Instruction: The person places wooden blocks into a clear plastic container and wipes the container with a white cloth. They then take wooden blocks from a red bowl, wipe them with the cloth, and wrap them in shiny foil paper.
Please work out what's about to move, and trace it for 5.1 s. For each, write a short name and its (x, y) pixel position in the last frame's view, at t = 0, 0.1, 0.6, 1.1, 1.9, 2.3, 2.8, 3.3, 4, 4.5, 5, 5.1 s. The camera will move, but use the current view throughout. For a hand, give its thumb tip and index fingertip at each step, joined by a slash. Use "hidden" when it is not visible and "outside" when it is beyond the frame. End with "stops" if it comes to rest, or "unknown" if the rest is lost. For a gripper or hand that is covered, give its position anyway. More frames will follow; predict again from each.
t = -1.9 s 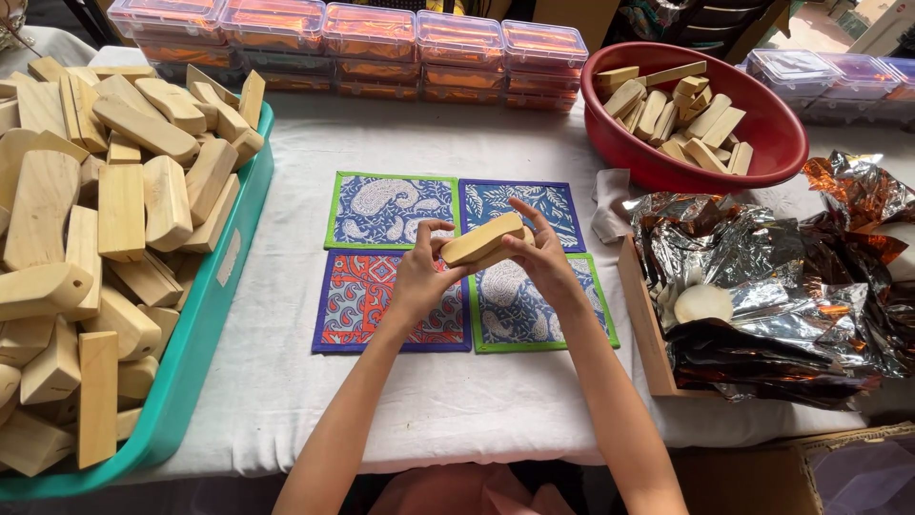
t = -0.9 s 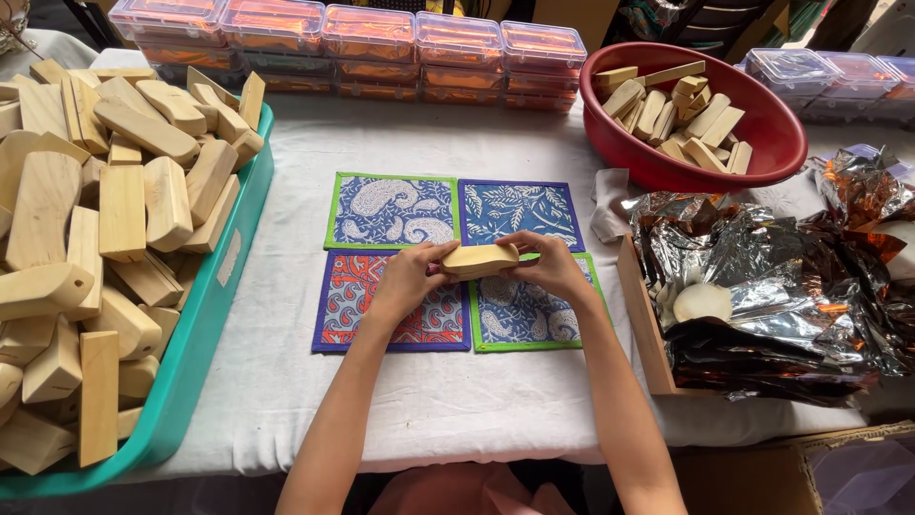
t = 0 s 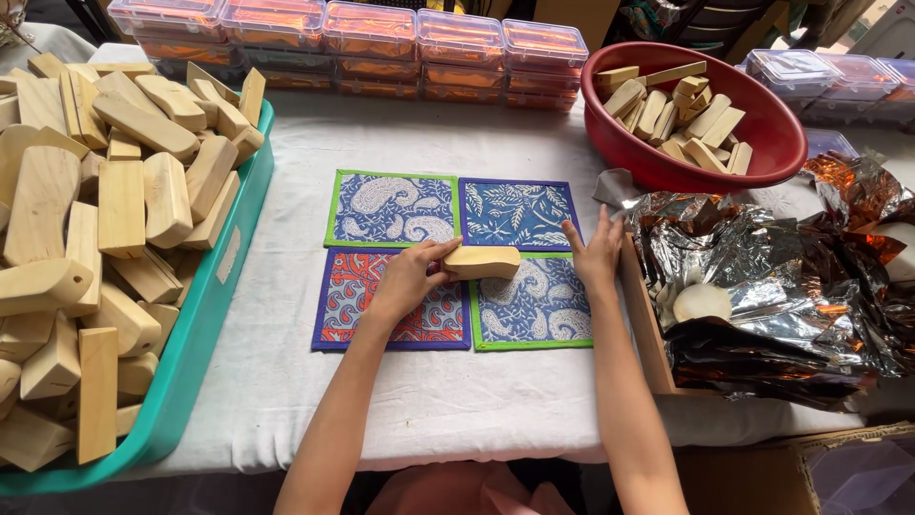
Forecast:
orange and silver foil sheet: hidden hidden hidden hidden hidden (743, 272) (725, 272) (734, 265) (789, 257) (723, 152) (481, 194) (479, 184)
left hand: (448, 278)/(462, 238) (449, 276)/(462, 237) (446, 277)/(461, 236) (447, 275)/(462, 235) (472, 276)/(456, 220) (476, 266)/(463, 229) (479, 271)/(466, 232) (479, 272)/(466, 234) (480, 273)/(467, 237) (479, 263)/(463, 224) (364, 219)/(413, 208) (427, 215)/(418, 252)
right hand: (559, 222)/(604, 204) (557, 223)/(598, 206) (500, 279)/(490, 246) (502, 277)/(493, 245) (529, 230)/(533, 201) (702, 247)/(741, 252) (734, 265)/(737, 261) (773, 254)/(780, 247) (860, 235)/(856, 235) (858, 192)/(847, 162) (574, 224)/(565, 217) (568, 217)/(558, 223)

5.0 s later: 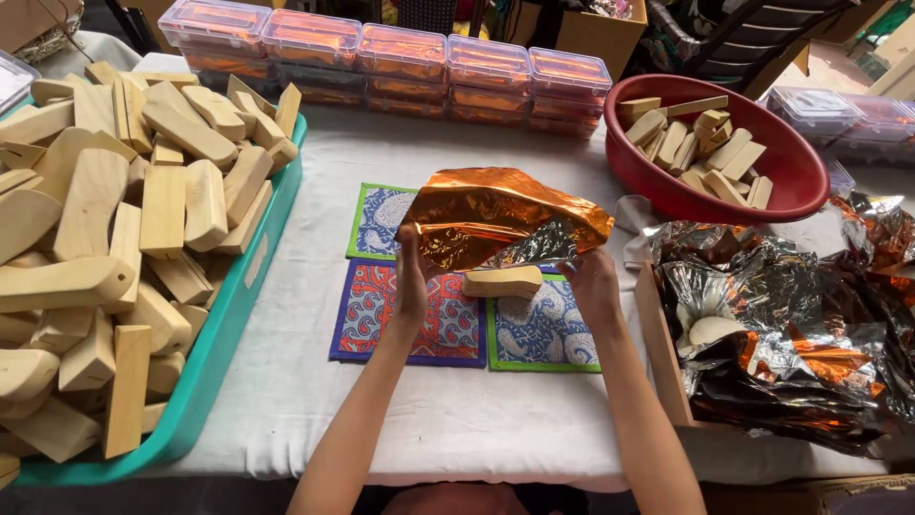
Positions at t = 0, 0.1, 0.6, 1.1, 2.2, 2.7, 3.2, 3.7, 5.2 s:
stacked pair of wooden blocks: (502, 282) (502, 282) (498, 284) (576, 247) (520, 291) (511, 297) (522, 296) (514, 298) (523, 294)
orange and silver foil sheet: (503, 217) (502, 208) (403, 180) (483, 249) (508, 257) (501, 268) stops
left hand: (390, 236)/(437, 227) (450, 235)/(438, 270) (413, 242)/(412, 220) (484, 296)/(537, 284) (489, 309)/(475, 239) (504, 316)/(498, 267) (504, 340)/(490, 255) (488, 320)/(500, 263) (514, 317)/(500, 310)
right hand: (592, 251)/(583, 244) (587, 244)/(576, 249) (507, 305)/(503, 263) (568, 265)/(585, 239) (525, 301)/(528, 270) (520, 315)/(519, 281) (530, 317)/(527, 281) (524, 327)/(519, 285) (524, 330)/(516, 275)

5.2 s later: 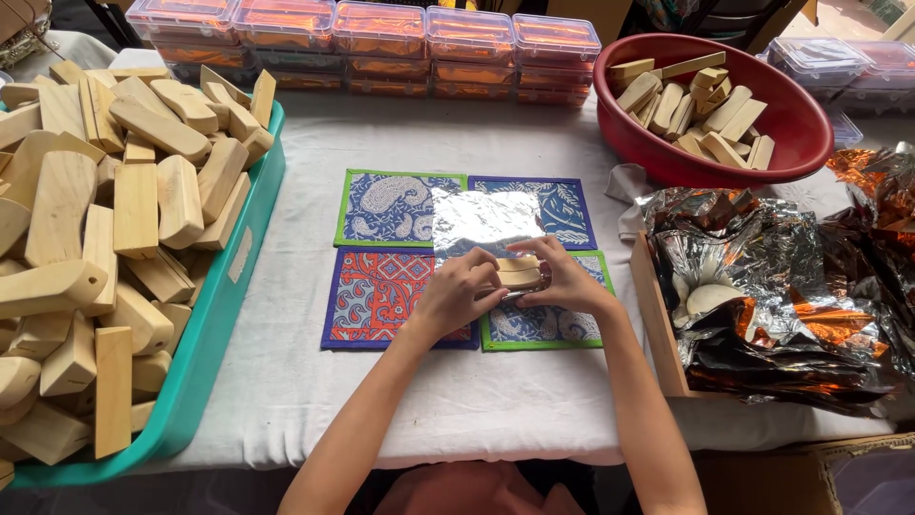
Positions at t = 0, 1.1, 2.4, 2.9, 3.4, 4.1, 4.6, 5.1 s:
orange and silver foil sheet: (488, 243) (489, 250) (497, 253) (492, 252) (492, 258) stops
left hand: (505, 296)/(490, 289) (489, 273)/(487, 262) (501, 290)/(492, 271) (496, 282)/(490, 267) (485, 297)/(488, 257) (487, 275)/(471, 242) (449, 249)/(432, 213) (447, 252)/(437, 215)
right hand: (516, 308)/(505, 253) (520, 273)/(518, 266) (541, 254)/(540, 231) (507, 295)/(501, 265) (509, 297)/(504, 259) (516, 301)/(510, 257) stops

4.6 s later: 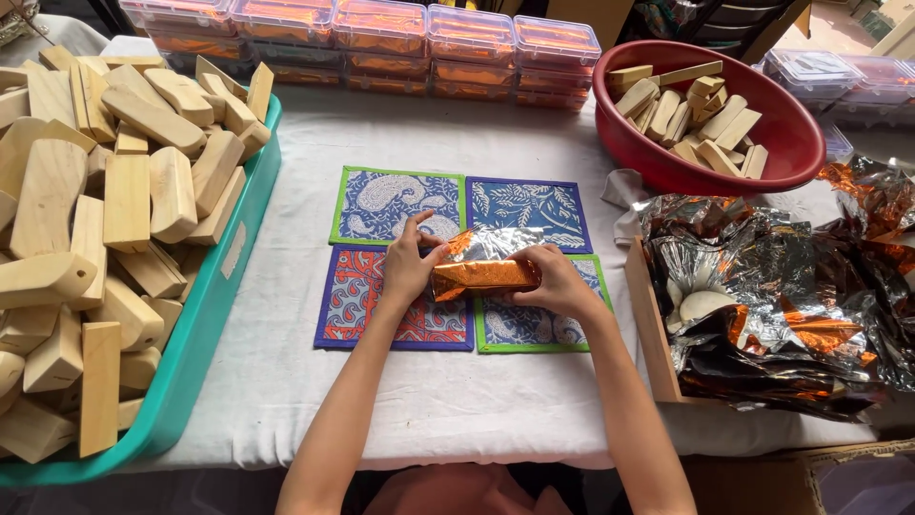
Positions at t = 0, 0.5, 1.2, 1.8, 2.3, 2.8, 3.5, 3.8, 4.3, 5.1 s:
orange and silver foil sheet: (485, 265) (485, 259) (497, 260) (502, 272) (510, 272) (502, 274) (507, 262) (502, 239) (513, 268) (457, 226)
left hand: (445, 246)/(429, 209) (444, 249)/(434, 211) (482, 267)/(460, 217) (476, 276)/(478, 263) (491, 283)/(489, 267) (488, 269)/(482, 263) (490, 283)/(482, 251) (484, 266)/(474, 240) (498, 274)/(489, 263) (440, 235)/(453, 244)
right hand: (511, 299)/(509, 261) (513, 299)/(510, 260) (515, 271)/(544, 210) (529, 268)/(522, 255) (519, 283)/(518, 256) (517, 269)/(516, 258) (543, 238)/(565, 202) (567, 217)/(586, 197) (558, 228)/(554, 220) (451, 297)/(480, 264)

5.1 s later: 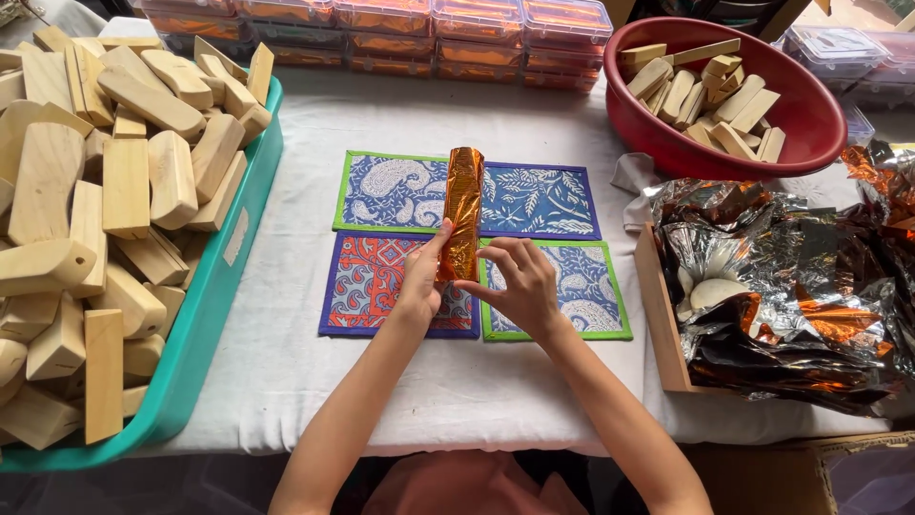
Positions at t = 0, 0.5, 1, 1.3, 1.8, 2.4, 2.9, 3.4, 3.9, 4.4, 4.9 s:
orange and silver foil sheet: (462, 215) (421, 188) (391, 164) (393, 164) (381, 168) stops
white cloth: (633, 182) (633, 182) (633, 182) (633, 182) (633, 182) (598, 165) (514, 240) (510, 236) (497, 253) (510, 249) (441, 193)
rounded wooden block: (649, 79) (649, 79) (649, 79) (649, 79) (649, 79) (649, 79) (649, 79) (649, 79) (649, 79) (636, 37) (510, 189)
rounded wooden block: hidden hidden hidden hidden hidden hidden hidden hidden hidden (643, 36) (511, 210)
left hand: (445, 224)/(458, 232) (407, 196)/(417, 206) (374, 158)/(359, 170) (369, 152)/(363, 149) (503, 231)/(502, 226) (503, 235)/(499, 222) (512, 237)/(501, 228) (507, 244)/(494, 234) (502, 258)/(491, 245) (503, 251)/(489, 246) (439, 193)/(428, 186)
right hand: (456, 286)/(485, 254) (467, 281)/(478, 279) (477, 266)/(486, 264) (481, 261)/(487, 259) (555, 220)/(604, 189) (558, 188)/(590, 198) (598, 117)/(601, 118) (678, 48)/(710, 24) (648, 66)/(678, 56) (631, 40)/(655, 13) (522, 167)/(519, 173)

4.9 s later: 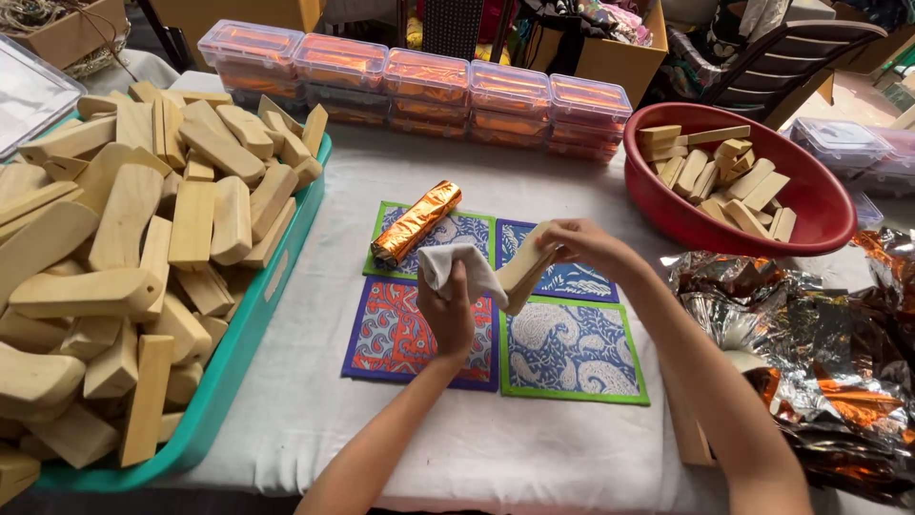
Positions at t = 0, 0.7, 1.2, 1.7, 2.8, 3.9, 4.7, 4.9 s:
white cloth: (460, 269) (514, 309) (564, 285) (558, 291) (524, 328) (506, 329) (531, 302) (513, 320)
rounded wooden block: (526, 257) (483, 324) (483, 324) (483, 274) (509, 296) (487, 277) (536, 308) (521, 298)
rounded wooden block: (526, 282) (495, 354) (495, 354) (495, 354) (495, 354) hidden hidden hidden
left hand: (458, 264)/(448, 255) (492, 296)/(475, 271) (486, 290)/(479, 286) (482, 281)/(471, 261) (498, 306)/(489, 271) (520, 329)/(484, 259) (528, 351)/(507, 278) (530, 341)/(487, 263)
right hand: (539, 238)/(535, 241) (548, 286)/(541, 275) (623, 280)/(578, 256) (587, 280)/(559, 259) (545, 276)/(528, 276) (510, 293)/(501, 277) (562, 275)/(542, 259) (532, 281)/(514, 267)

